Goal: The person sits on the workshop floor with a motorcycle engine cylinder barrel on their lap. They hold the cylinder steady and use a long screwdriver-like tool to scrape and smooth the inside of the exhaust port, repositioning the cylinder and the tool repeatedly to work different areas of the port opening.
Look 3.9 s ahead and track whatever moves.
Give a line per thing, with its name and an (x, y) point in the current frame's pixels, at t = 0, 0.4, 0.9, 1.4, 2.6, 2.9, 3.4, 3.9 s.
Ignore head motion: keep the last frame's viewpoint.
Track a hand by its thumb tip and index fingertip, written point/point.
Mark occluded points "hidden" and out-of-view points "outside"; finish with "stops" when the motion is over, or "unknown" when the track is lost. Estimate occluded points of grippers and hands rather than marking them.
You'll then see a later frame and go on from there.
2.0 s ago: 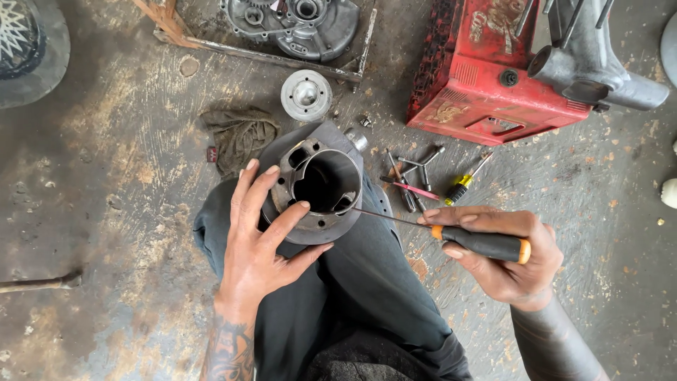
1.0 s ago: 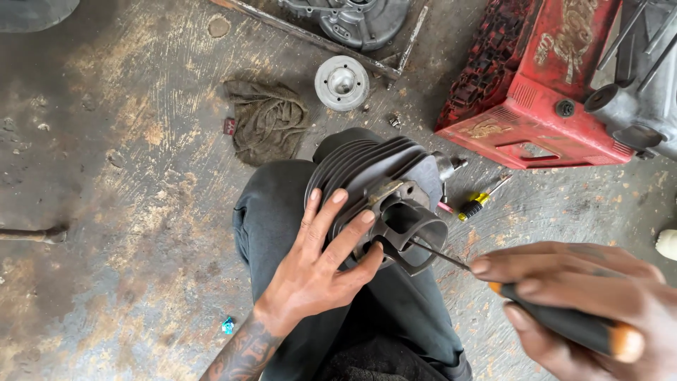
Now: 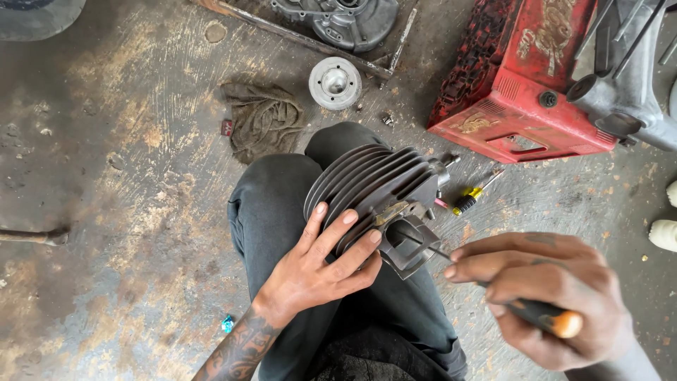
finned engine cylinder barrel: (376, 204) (372, 201) (372, 203) (369, 201) (369, 199) (370, 201) (369, 202) (364, 212)
long tool with black and orange handle: (487, 285) (582, 304) (500, 309) (521, 312) (496, 309) (511, 314) (631, 279) (587, 282)
left hand: (367, 248)/(380, 248) (365, 244)/(378, 244) (366, 245)/(375, 246) (365, 244)/(374, 245) (362, 245)/(372, 238) (362, 246)/(371, 230) (361, 245)/(380, 245) (357, 259)/(379, 261)
right hand: (494, 311)/(497, 303) (631, 338)/(657, 330) (502, 334)/(522, 329) (540, 344)/(561, 330) (504, 341)/(526, 325) (508, 345)/(532, 326) (613, 349)/(622, 328) (591, 301)/(595, 281)

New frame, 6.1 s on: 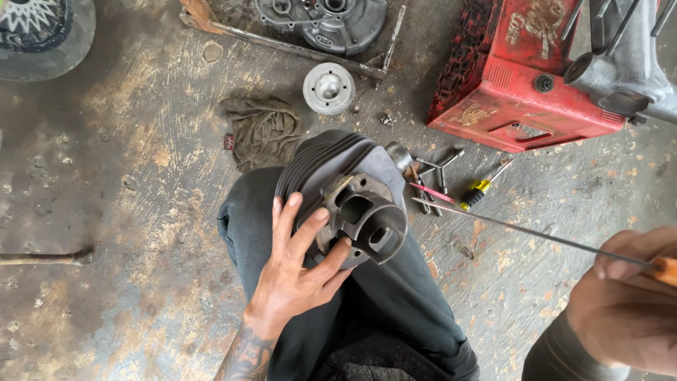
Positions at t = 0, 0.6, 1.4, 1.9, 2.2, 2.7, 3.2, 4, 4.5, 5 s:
finned engine cylinder barrel: (347, 197) (341, 190) (364, 189) (363, 194) (363, 195) (361, 195) (368, 194) (364, 193) (361, 193) (357, 191)
long tool with black and orange handle: (603, 253) (587, 253) (589, 258) (592, 259) (590, 259) (592, 257) (588, 257) (580, 252) (581, 251) (590, 267)
left hand: (350, 259)/(351, 243) (356, 253)/(342, 223) (344, 192)/(340, 172) (323, 174)/(325, 180) (326, 170)/(324, 179) (327, 177)/(327, 177) (332, 174)/(335, 178) (338, 186)/(333, 178) (336, 186)/(333, 184) (322, 195)/(336, 175)
right hand: outside/(652, 280) outside/(629, 261) outside/(653, 248) outside/(655, 247) outside/(651, 244) outside/(653, 244) outside/(650, 244) (666, 258)/(635, 240) (669, 256)/(637, 240) (673, 289)/(641, 257)

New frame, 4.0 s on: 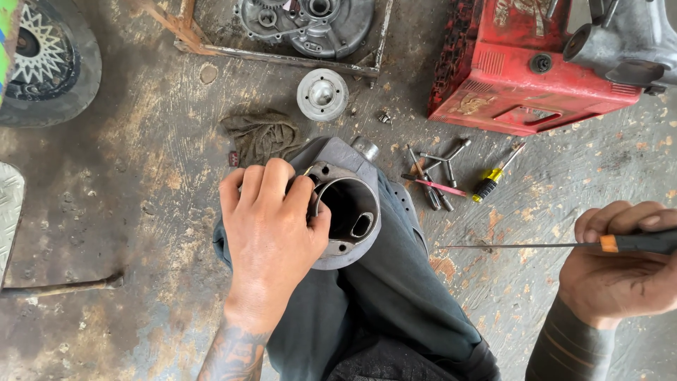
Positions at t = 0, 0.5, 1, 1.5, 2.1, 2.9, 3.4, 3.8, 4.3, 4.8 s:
finned engine cylinder barrel: (338, 203) (335, 204) (329, 202) (330, 205) (330, 209) (341, 205) (357, 204) (366, 203) stops
long tool with black and orange handle: (587, 244) (587, 244) (604, 258) (607, 273) (607, 267) (595, 239) (602, 246) (601, 247) (603, 252) (611, 257)
left hand: (312, 199)/(305, 191) (309, 199)/(303, 198) (289, 211)/(305, 188) (295, 175)/(274, 227) (304, 157)/(277, 216) (349, 262)/(332, 211) (360, 266)/(315, 200) (366, 269)/(337, 188) (366, 261)/(323, 204) (360, 257)/(323, 196)
right hand: outside/(650, 227) outside/(651, 226) outside/(663, 245) outside/(644, 278) outside/(642, 271) outside/(653, 226) outside/(666, 235) outside/(670, 232) outside/(669, 236) outside/(676, 242)

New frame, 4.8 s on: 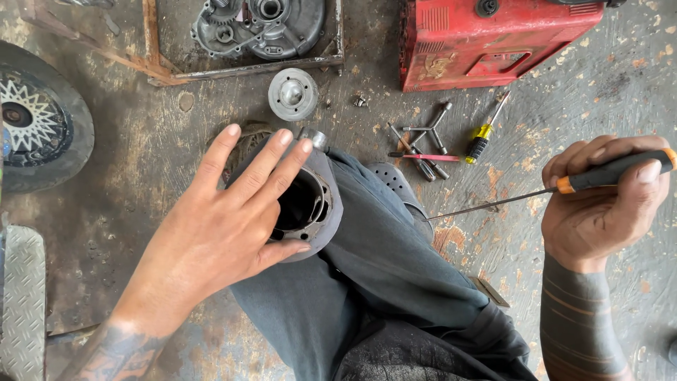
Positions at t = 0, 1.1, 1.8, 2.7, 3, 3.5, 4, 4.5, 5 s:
finned engine cylinder barrel: (298, 198) (271, 198) (270, 199) (262, 214) (258, 226) (253, 236) stops
long tool with black and orange handle: (552, 189) (447, 192) (344, 218) (348, 241) (309, 253) (352, 264) (403, 87) (363, 78) (358, 76)
left hand: (306, 251)/(256, 201) (309, 254)/(205, 211) (307, 250)/(209, 215) (308, 250)/(210, 224) (307, 260)/(213, 233) (310, 268)/(214, 235) (296, 263)/(213, 237) stops
right hand: (650, 168)/(613, 158) (546, 185)/(520, 160) (375, 258)/(370, 213) (369, 280)/(376, 243) (319, 285)/(313, 250) (375, 318)/(383, 234) (446, 58)/(420, 56) (390, 34)/(374, 64) (375, 32)/(360, 54)

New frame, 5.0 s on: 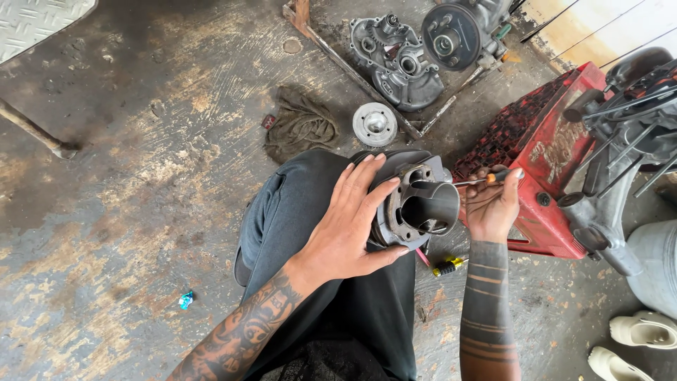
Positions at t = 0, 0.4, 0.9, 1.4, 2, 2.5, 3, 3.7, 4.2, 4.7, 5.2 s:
long tool with black and orange handle: (484, 180) (497, 177) (488, 167) (488, 154) (492, 161) (503, 177) (498, 189) (483, 187) (484, 184) (472, 172) (486, 175)
right hand: (522, 173)/(500, 172) (533, 172)/(511, 171) (523, 149)/(500, 159) (522, 132)/(500, 141) (530, 146)/(505, 150) (541, 170)/(520, 170) (536, 187)/(516, 185) (521, 186)/(504, 180) (523, 177)/(503, 175) (509, 154)/(492, 157) (522, 157)/(507, 162)

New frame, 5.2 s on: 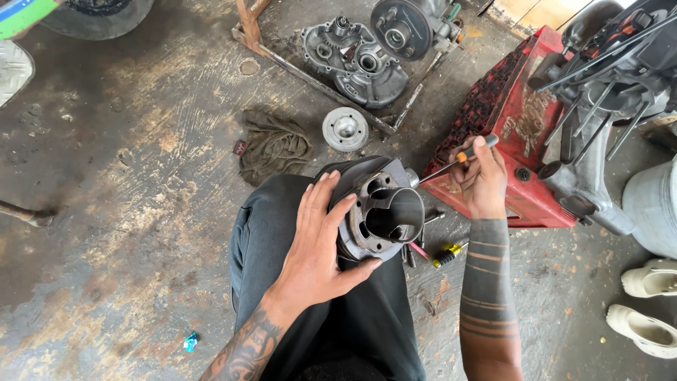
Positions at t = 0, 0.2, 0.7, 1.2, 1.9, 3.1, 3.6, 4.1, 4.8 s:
finned engine cylinder barrel: (377, 208) (377, 210) (379, 206) (377, 218) (410, 231) (405, 187) (405, 190) (407, 195) (402, 199)
long tool with black and orange handle: (454, 162) (456, 163) (474, 167) (465, 187) (477, 202) (439, 186) (487, 209) (524, 235) (545, 253)
left hand: (377, 259)/(356, 198) (376, 260)/(354, 196) (371, 263)/(360, 205) (369, 273)/(361, 225) (389, 277)/(418, 243) (383, 232)/(382, 157) (388, 232)/(382, 162) (392, 233)/(380, 166) (387, 235)/(376, 168)
right hand: (485, 138)/(472, 146) (483, 140)/(471, 146) (503, 148)/(491, 151) (501, 169)/(490, 166) (510, 187)/(493, 186) (464, 181)/(456, 178) (522, 212)/(515, 212) (569, 237)/(565, 228) (568, 269)/(574, 261)

